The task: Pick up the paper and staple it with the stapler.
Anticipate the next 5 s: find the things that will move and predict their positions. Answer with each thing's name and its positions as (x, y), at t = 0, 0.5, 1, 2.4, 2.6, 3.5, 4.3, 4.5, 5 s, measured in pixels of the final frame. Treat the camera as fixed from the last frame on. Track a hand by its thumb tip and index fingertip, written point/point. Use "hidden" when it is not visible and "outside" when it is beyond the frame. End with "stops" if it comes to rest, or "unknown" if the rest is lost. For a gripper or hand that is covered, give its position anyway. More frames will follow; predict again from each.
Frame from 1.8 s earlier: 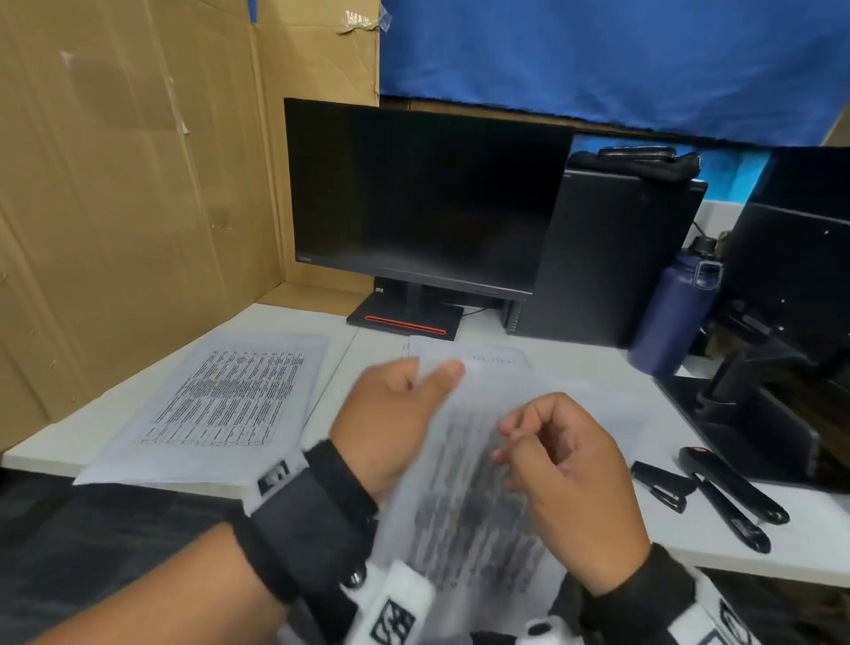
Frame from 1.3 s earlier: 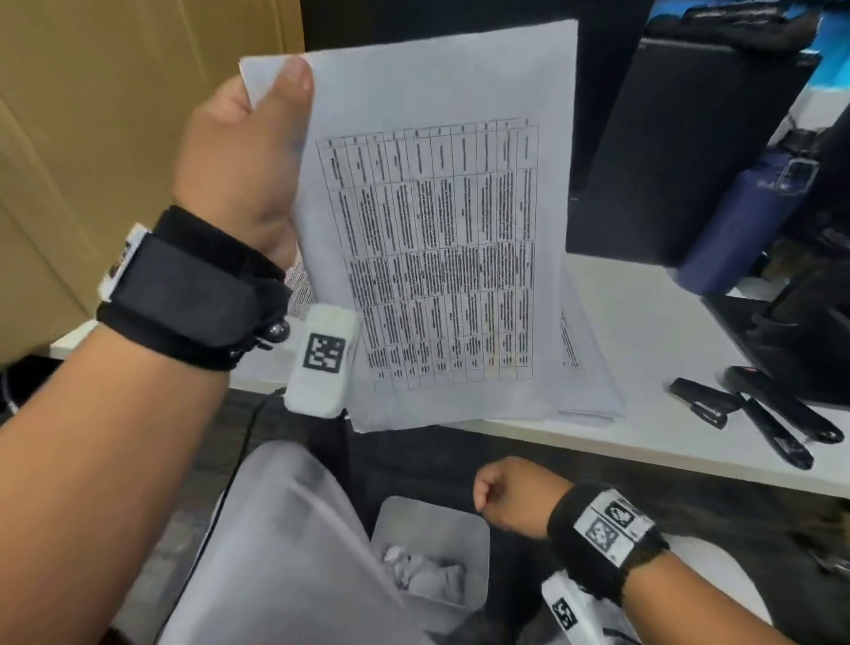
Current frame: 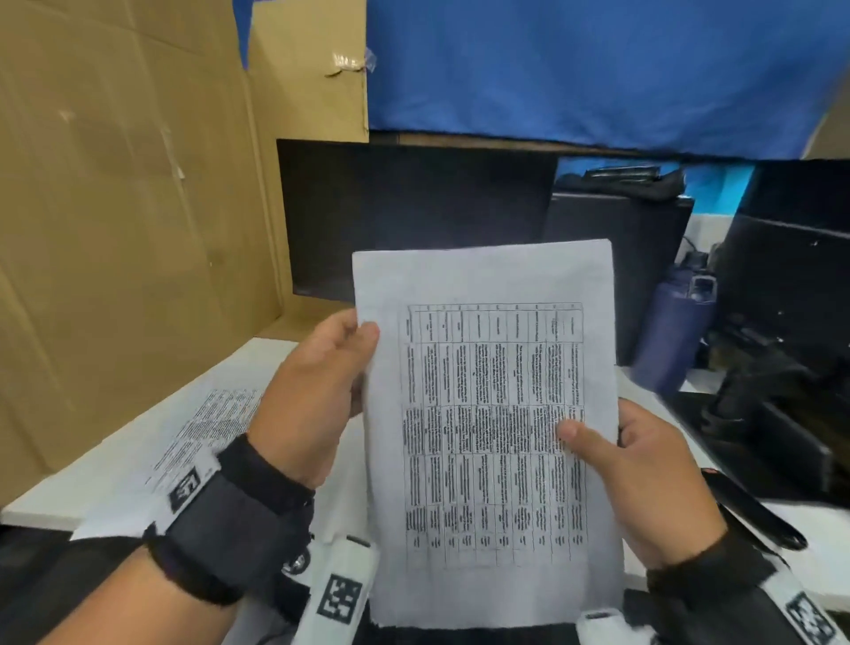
printed paper packet: (489, 432) (508, 368) (520, 378) (472, 390) (475, 297) (488, 358) (487, 370) (487, 387) (488, 381)
left hand: (370, 328)/(397, 324) (406, 383)/(417, 359) (424, 433)/(428, 411) (377, 339)/(338, 237) (397, 356)/(357, 276) (401, 415)/(419, 397) (402, 393)/(415, 375) (400, 398)/(414, 373) (410, 405)/(423, 388)
right hand: (561, 419)/(556, 403) (574, 378)/(568, 353) (592, 397)/(588, 378) (571, 356)/(550, 356) (585, 325)/(580, 316) (576, 367)/(566, 354) (578, 333)/(571, 320) (579, 337)/(571, 318) (554, 367)/(562, 350)

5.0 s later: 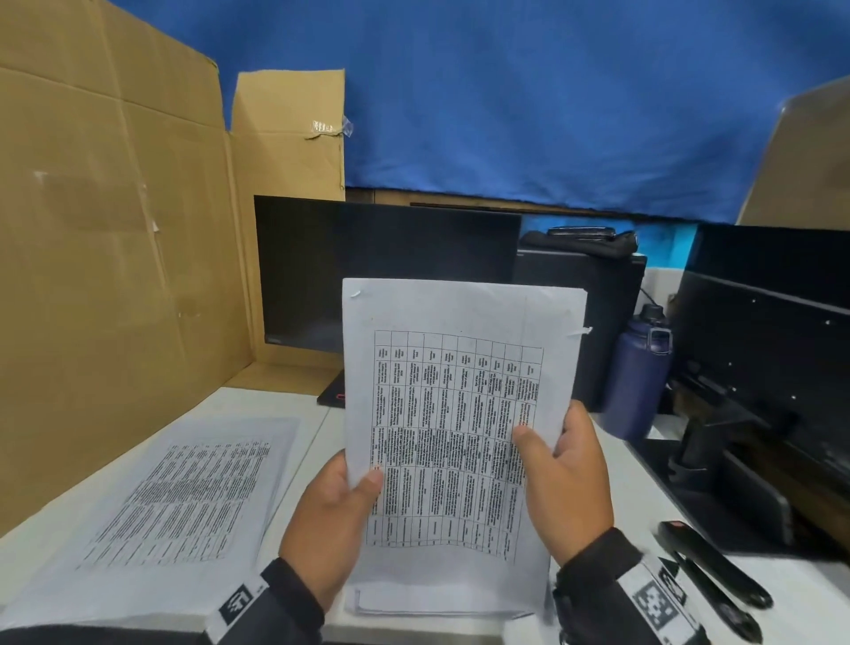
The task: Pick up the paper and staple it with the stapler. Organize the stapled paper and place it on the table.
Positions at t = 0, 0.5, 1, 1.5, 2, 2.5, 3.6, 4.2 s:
printed paper packet: (454, 442) (458, 444) (427, 460) (457, 530) (547, 613) (545, 620) (450, 474) (447, 501)
large black stapler: (713, 575) (713, 575) (713, 575) (752, 533) (825, 485) (788, 490) (709, 551) (701, 579)
left hand: (377, 466)/(390, 449) (385, 470)/(396, 481) (346, 455)/(352, 471) (367, 520)/(351, 545) (456, 592)/(464, 605) (461, 586)/(452, 614) (402, 487)/(391, 491) (289, 494)/(282, 489)
right hand: (519, 426)/(524, 411) (519, 434)/(522, 410) (674, 513)/(700, 513) (707, 501)/(721, 520) (713, 412)/(683, 427) (715, 419)/(668, 433) (686, 530)/(709, 563) (657, 508)/(690, 505)

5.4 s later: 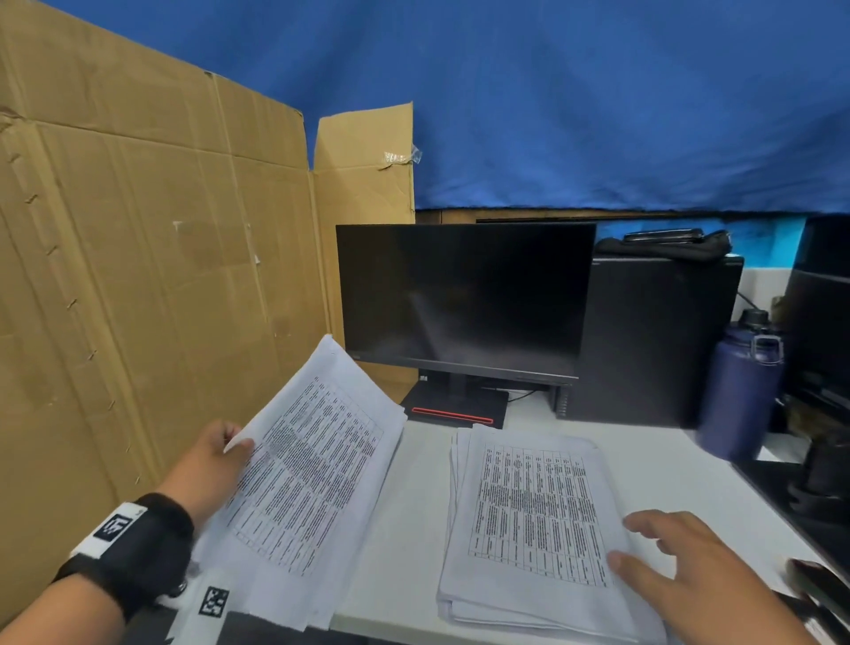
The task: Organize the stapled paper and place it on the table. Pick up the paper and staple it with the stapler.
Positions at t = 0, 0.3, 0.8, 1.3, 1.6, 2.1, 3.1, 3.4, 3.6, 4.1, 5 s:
printed paper packet: (303, 476) (328, 436) (514, 428) (534, 440) (525, 441) (533, 462) (555, 627) (566, 642) outside outside outside
small black staple remover: (793, 609) (793, 609) (793, 609) (793, 609) (793, 609) (793, 609) (743, 600) (725, 505) (603, 551) (582, 568) (581, 577)
left hand: (253, 437)/(251, 447) (267, 404)/(254, 407) (415, 446)/(421, 424) (432, 452)/(439, 439) (433, 468)/(437, 443) (435, 426)/(448, 411) (453, 472)/(473, 484) (469, 483)/(492, 494) (504, 501)/(532, 507) (542, 497)/(544, 522) (541, 508)/(550, 534)
right hand: (598, 568)/(614, 533) (514, 557)/(522, 521) (626, 414)/(581, 416) (606, 497)/(601, 448) (611, 486)/(596, 453) (622, 484)/(601, 453) (769, 612)/(733, 588) (701, 517)/(699, 469) (570, 562)/(574, 505) (549, 574)/(556, 523) (559, 579)/(554, 529)

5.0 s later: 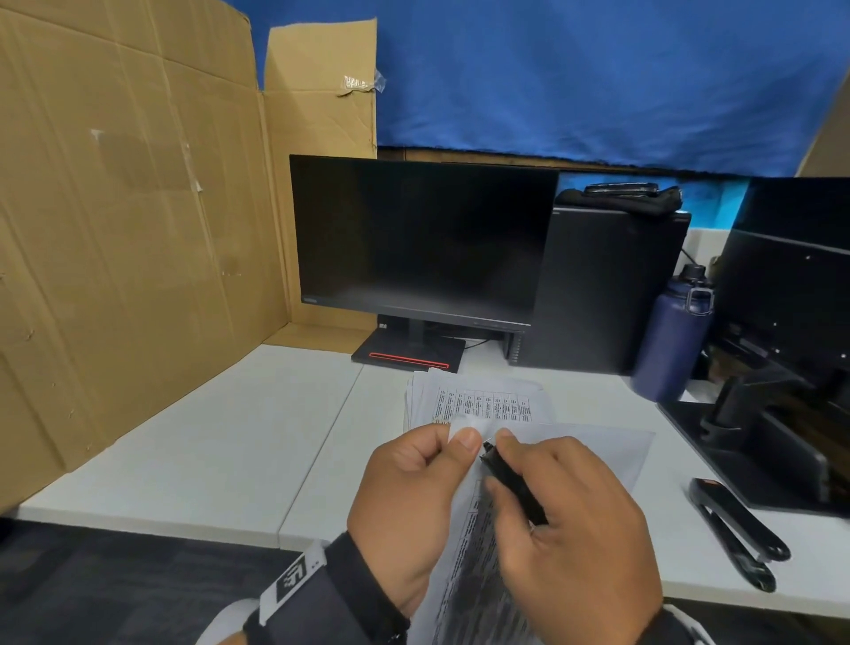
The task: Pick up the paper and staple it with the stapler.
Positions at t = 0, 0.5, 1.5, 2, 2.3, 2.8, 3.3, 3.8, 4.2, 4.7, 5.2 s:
printed paper packet: (481, 559) (479, 568) (502, 551) (500, 566) (482, 589) (480, 595) (478, 600) (483, 600) (482, 588) (471, 591) (473, 590)
small black staple remover: (513, 481) (511, 478) (655, 489) (669, 511) (679, 528) stops
left hand: (482, 425)/(490, 451) (473, 424)/(495, 444) (437, 423)/(454, 435) (463, 441)/(475, 438) (483, 464)/(491, 457) (487, 473)/(504, 473) (489, 475)/(507, 476) (492, 467)/(510, 467) (479, 457)/(496, 458) (481, 453)/(495, 446) (486, 458)/(502, 450)
right hand: (495, 490)/(494, 446) (488, 485)/(493, 442) (650, 491)/(660, 492) (556, 456)/(563, 459) (495, 489)/(495, 494) (503, 502)/(515, 509) (505, 501)/(515, 510) (510, 479)/(509, 500) (514, 481)/(498, 471) (507, 487)/(504, 492) (499, 482)/(509, 509)

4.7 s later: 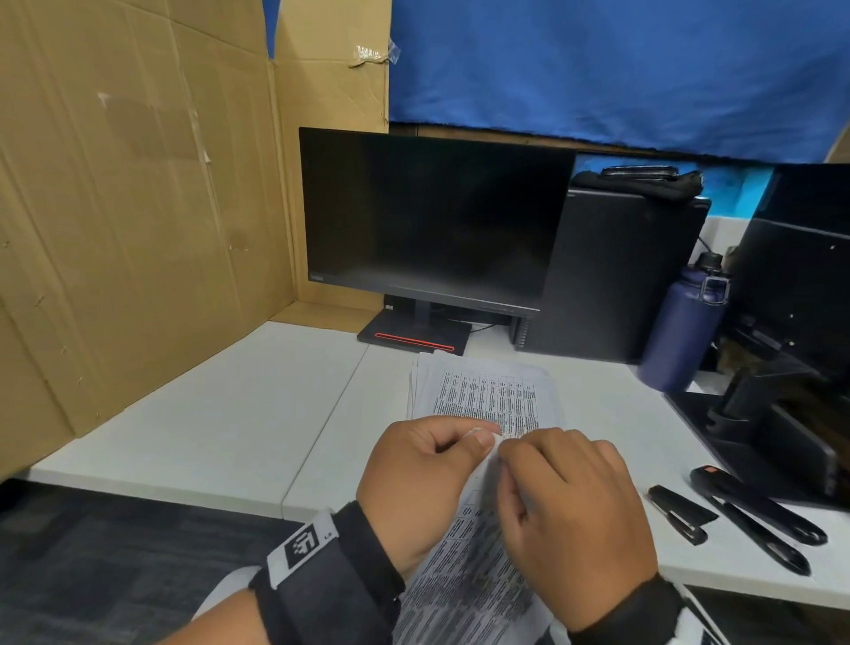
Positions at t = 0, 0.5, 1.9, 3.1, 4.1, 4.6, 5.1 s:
printed paper packet: (471, 565) (474, 564) (419, 448) (452, 419) (514, 342) (517, 352) (518, 356)
left hand: (486, 432)/(500, 425) (491, 437)/(508, 430) (345, 309)/(358, 311) (343, 277)/(353, 273) (419, 361)/(428, 367) (430, 404)/(441, 382) (428, 405)/(445, 395)
right hand: (511, 466)/(508, 471) (504, 460)/(513, 487) (487, 560)/(485, 564) (547, 440)/(574, 376) (595, 359)/(593, 356) (581, 383)/(569, 365) (566, 385)/(585, 366)

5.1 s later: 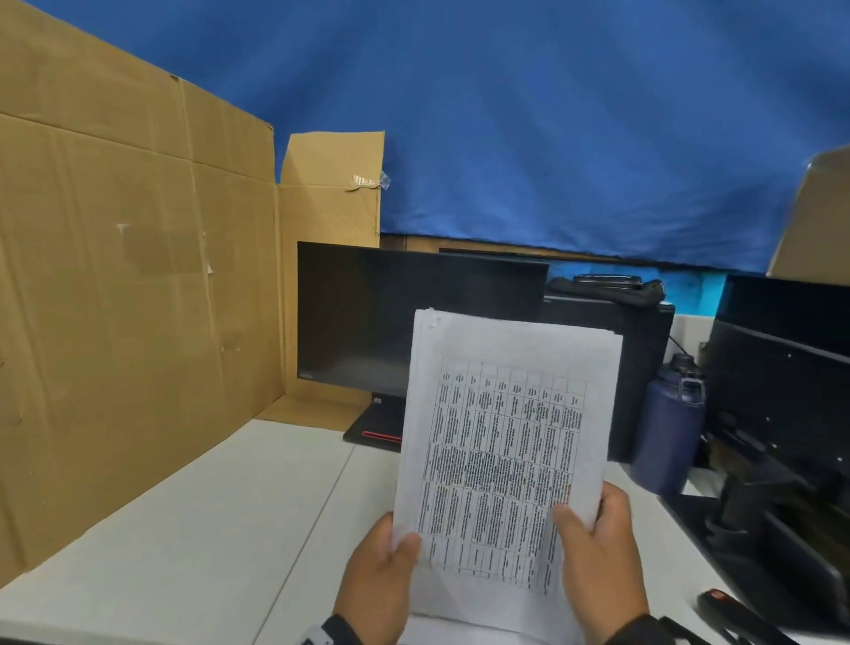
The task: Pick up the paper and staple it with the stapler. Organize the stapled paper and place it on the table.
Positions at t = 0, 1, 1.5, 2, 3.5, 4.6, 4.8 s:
printed paper packet: (505, 472) (497, 444) (493, 466) (488, 471) (469, 573) outside outside
large black stapler: (744, 621) (744, 621) (744, 621) (744, 621) (741, 607) (743, 551) (760, 556)
left hand: (414, 529)/(432, 517) (397, 469)/(426, 454) (391, 495)/(410, 472) (416, 493)/(428, 478) (377, 566)/(376, 587) outside outside
right hand: (555, 505)/(571, 484) (560, 447)/(558, 426) (580, 450)/(574, 434) (576, 443)/(558, 440) (750, 624)/(769, 632) (764, 491)/(696, 505) (764, 512)/(692, 527)

